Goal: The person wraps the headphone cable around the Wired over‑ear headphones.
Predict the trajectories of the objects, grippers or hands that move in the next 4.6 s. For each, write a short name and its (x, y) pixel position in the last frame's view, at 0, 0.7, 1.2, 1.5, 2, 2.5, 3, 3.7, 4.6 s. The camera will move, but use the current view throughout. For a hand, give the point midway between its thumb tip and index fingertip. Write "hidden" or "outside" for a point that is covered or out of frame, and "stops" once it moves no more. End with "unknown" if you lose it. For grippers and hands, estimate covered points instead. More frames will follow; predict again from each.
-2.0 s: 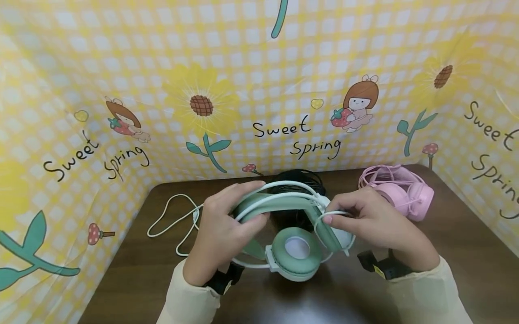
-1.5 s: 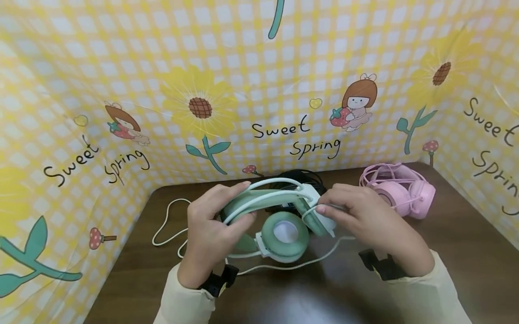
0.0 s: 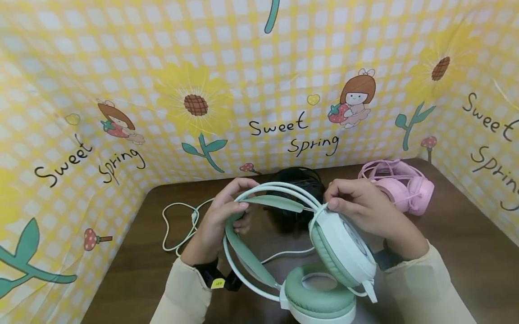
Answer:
mint green wired over-ear headphones: (302, 254) (311, 255) (314, 250) (309, 238) (300, 200) (278, 181) (269, 178) (257, 177) (244, 180)
left hand: (245, 196) (246, 193) (241, 191) (235, 185) (225, 179) (204, 180) (194, 182) (187, 176) (177, 171)

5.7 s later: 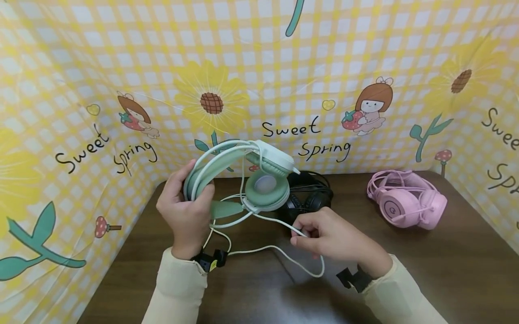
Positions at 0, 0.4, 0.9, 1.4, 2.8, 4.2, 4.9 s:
mint green wired over-ear headphones: (247, 180) (251, 191) (257, 202) (263, 212) (279, 240) (295, 258) (306, 268)
left hand: (194, 171) (207, 176) (216, 181) (223, 187) (247, 209) (250, 215) (251, 215)
right hand: (284, 241) (289, 237) (305, 237) (312, 240) (327, 233) (339, 219) (328, 218)

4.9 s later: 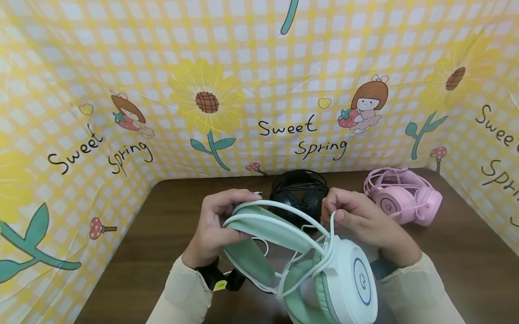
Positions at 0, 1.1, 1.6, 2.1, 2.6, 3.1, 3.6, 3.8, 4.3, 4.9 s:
mint green wired over-ear headphones: (303, 266) (313, 240) (308, 220) (294, 195) (274, 179) (256, 172) (243, 172) (240, 174) (251, 186) (260, 208)
left hand: (247, 214) (235, 190) (230, 184) (216, 181) (203, 177) (188, 171) (182, 168) (187, 168) (207, 174) (227, 189)

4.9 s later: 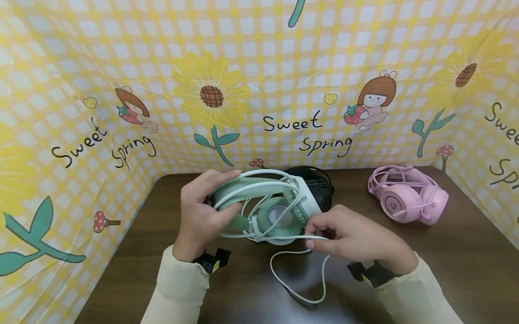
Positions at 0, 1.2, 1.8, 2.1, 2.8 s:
mint green wired over-ear headphones: (266, 205) (274, 229) (277, 240) (281, 246) (289, 264)
left hand: (232, 186) (241, 202) (243, 208) (242, 210) (250, 217)
right hand: (301, 244) (313, 234) (314, 235) (315, 236) (319, 244)

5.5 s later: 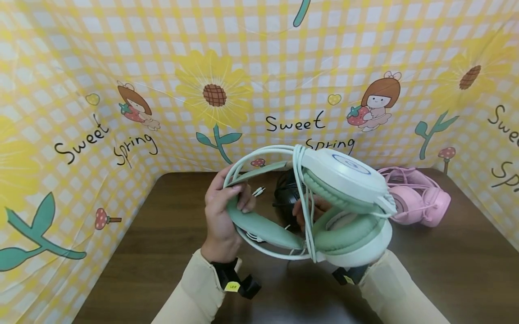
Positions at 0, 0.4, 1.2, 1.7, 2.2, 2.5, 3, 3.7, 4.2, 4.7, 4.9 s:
mint green wired over-ear headphones: (311, 205) (298, 188) (277, 173) (268, 170) (252, 168) (250, 169) (255, 175) (262, 184) (268, 197) (272, 208) (274, 215)
left hand: (232, 176) (223, 173) (203, 166) (195, 166) (189, 165) (191, 166) (203, 168) (219, 175) (234, 182) (242, 187) (244, 192)
right hand: (291, 208) (281, 216) (275, 231) (271, 233) (271, 237) (273, 238) (284, 242) (294, 245) (296, 241) (305, 236) (311, 236)

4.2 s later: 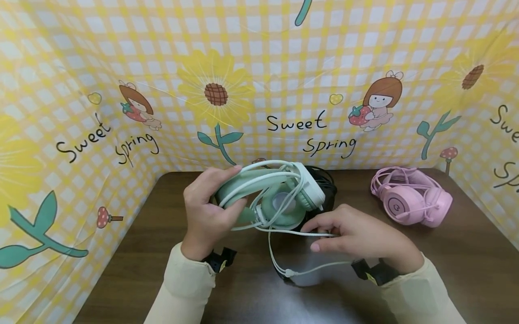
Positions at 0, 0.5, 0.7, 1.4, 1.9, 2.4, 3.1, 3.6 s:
mint green wired over-ear headphones: (269, 196) (273, 207) (275, 214) (280, 227) (282, 232) (284, 243) (299, 262) (306, 265)
left hand: (235, 181) (243, 186) (246, 191) (255, 201) (256, 205) (256, 213) (258, 220) (257, 215)
right hand: (297, 240) (307, 236) (312, 236) (324, 232) (338, 222) (344, 219) (332, 218) (326, 221)

